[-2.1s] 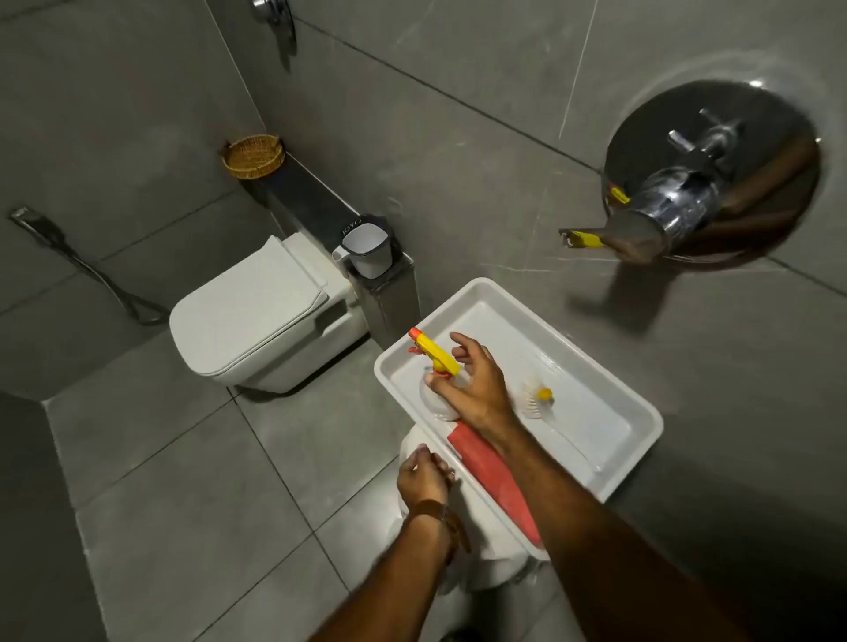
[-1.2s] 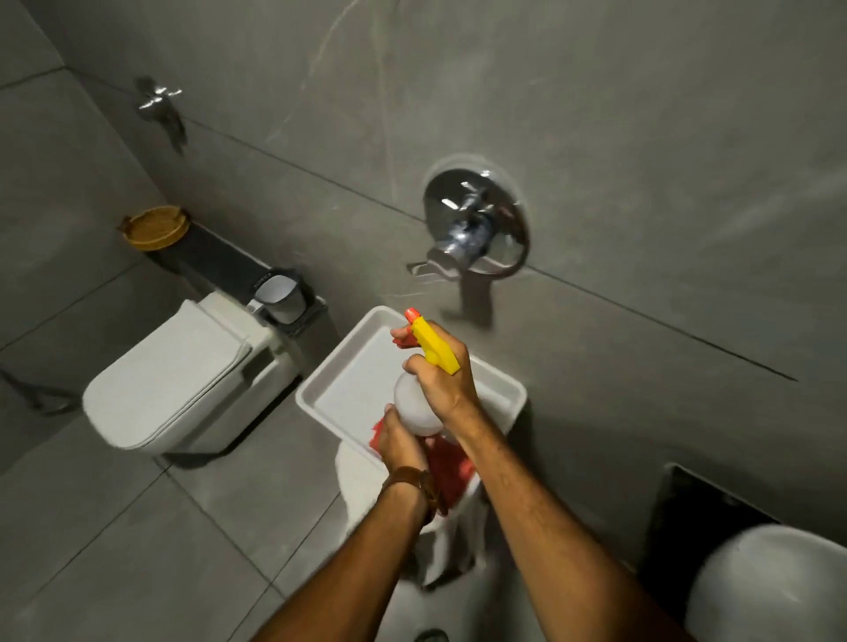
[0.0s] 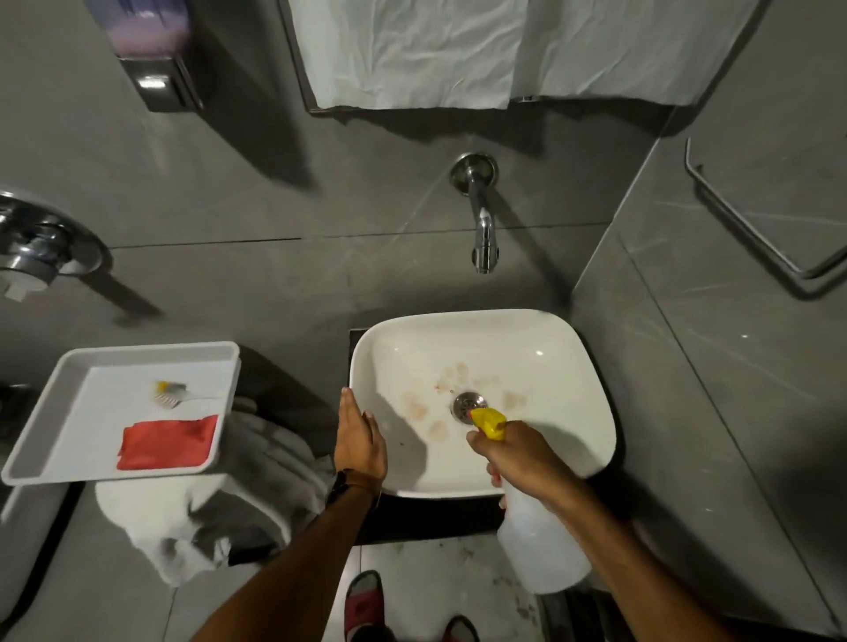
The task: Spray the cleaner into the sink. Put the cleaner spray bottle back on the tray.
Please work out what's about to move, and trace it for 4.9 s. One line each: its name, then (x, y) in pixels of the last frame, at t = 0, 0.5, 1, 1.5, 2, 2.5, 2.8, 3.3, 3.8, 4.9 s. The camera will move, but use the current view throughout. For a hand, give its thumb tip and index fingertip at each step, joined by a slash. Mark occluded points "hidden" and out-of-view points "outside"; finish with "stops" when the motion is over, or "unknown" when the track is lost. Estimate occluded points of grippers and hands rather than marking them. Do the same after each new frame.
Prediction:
white spray bottle with yellow nozzle: (528, 510) (541, 437) (628, 477) (594, 524) (536, 496) (468, 451) (344, 418) (88, 413) (85, 446) (80, 450)
left hand: (366, 413)/(346, 390) (364, 413)/(346, 390) (363, 412)/(347, 389) (364, 412)/(346, 389) (363, 410)/(345, 390) (354, 420)/(349, 412) (253, 436)/(258, 439) (90, 495)/(89, 495) (116, 466)/(75, 474) (142, 461)/(136, 459)
right hand: (474, 434)/(490, 462) (502, 368)/(502, 373) (583, 405)/(578, 396) (541, 443)/(534, 429) (485, 423)/(491, 438) (408, 380)/(399, 372) (243, 365)/(240, 336) outside outside (196, 403)/(195, 401)

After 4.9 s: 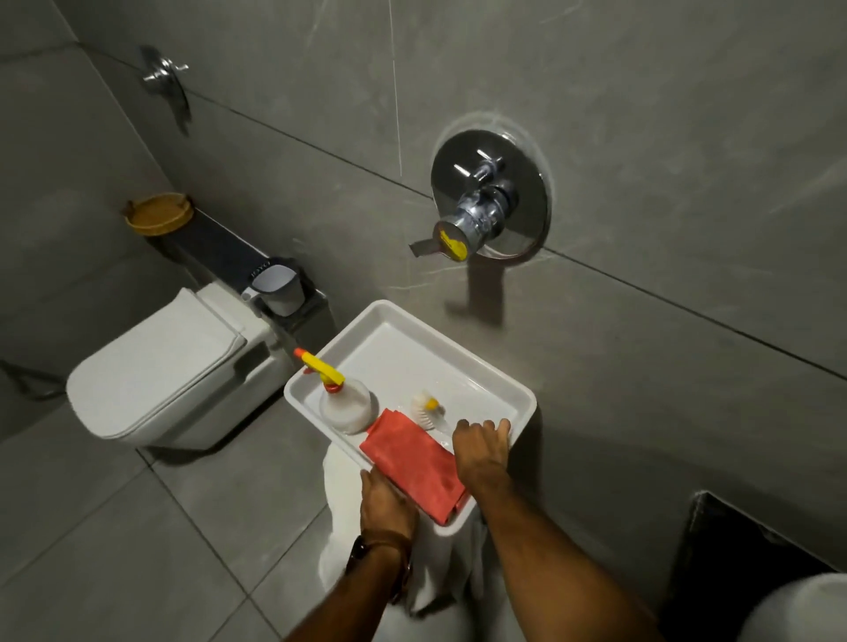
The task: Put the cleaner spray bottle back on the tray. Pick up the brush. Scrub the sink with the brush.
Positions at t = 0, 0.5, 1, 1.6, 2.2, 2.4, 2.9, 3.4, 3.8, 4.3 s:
white and yellow scrub brush: (435, 420) (480, 417) outside outside outside outside outside outside outside outside
left hand: (402, 487)/(394, 473) (469, 493)/(439, 466) outside outside outside outside outside outside outside outside
right hand: (467, 442)/(464, 435) (502, 440)/(502, 435) outside outside outside outside outside outside outside outside

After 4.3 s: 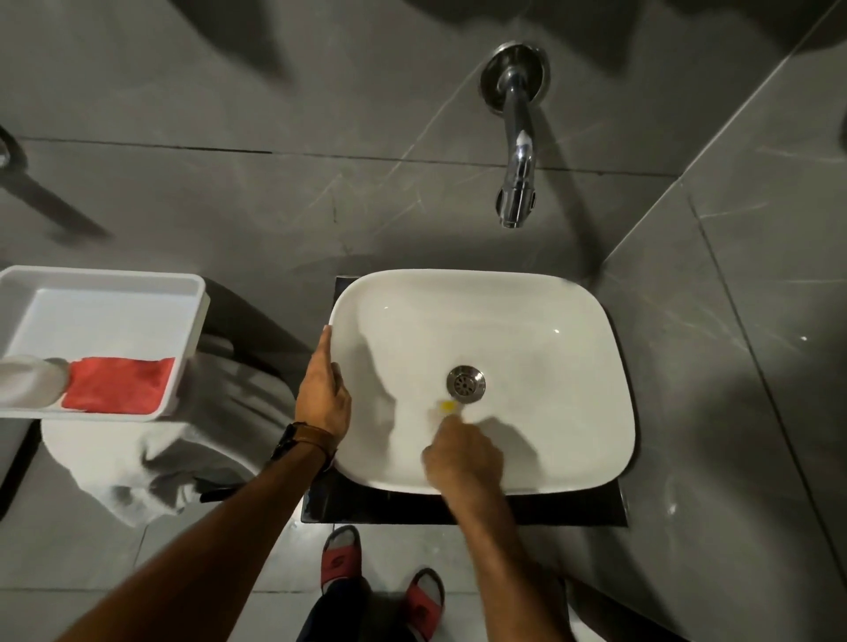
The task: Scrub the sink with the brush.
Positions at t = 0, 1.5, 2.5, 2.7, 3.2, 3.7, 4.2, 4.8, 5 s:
white and yellow scrub brush: (449, 418) (379, 350) (427, 383) (524, 391) (464, 319) (381, 364) (550, 438) (568, 404) (520, 363)
right hand: (438, 442)/(439, 438) (386, 384)/(381, 374) (433, 414)/(430, 406) (519, 416)/(514, 412) (476, 342)/(472, 322) (380, 392)/(382, 383) (546, 444)/(554, 438) (573, 409)/(568, 418) (514, 386)/(511, 383)

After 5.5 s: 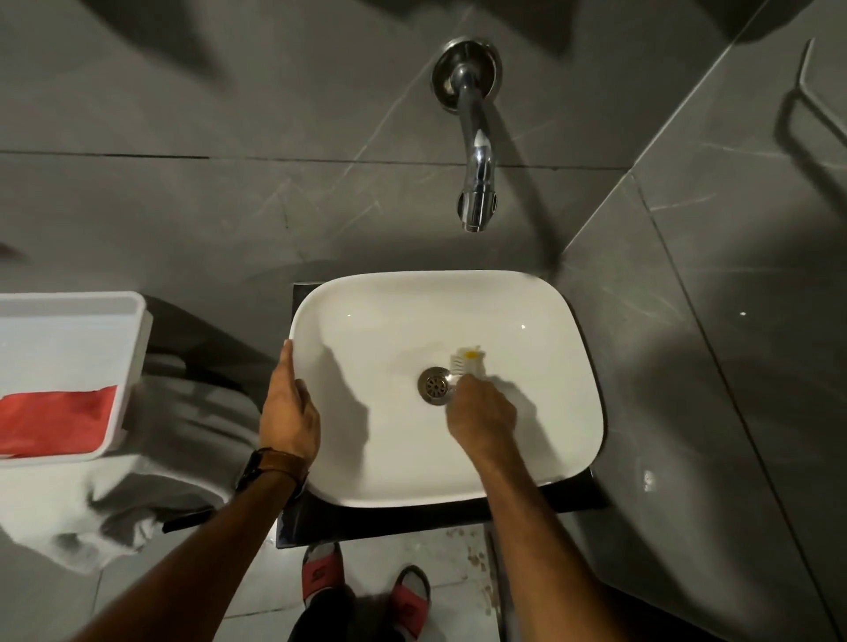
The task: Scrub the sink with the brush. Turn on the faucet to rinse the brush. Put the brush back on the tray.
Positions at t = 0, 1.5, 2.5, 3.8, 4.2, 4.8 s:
white and yellow scrub brush: (470, 372) (481, 352) (483, 307) (484, 321) (472, 396) (234, 387)
chrome faucet knob: (476, 208) (472, 210) (481, 204) (479, 205) (481, 202) (455, 206)
left hand: (300, 382)/(284, 343) (454, 212)/(463, 206) (505, 202)/(485, 194) (512, 199)/(463, 200) (500, 209)/(457, 214) (76, 366)/(116, 360)
right hand: (462, 401)/(461, 395) (502, 363)/(490, 369) (507, 326)/(503, 327) (498, 344)/(493, 351) (482, 393)/(475, 413) (262, 385)/(258, 403)

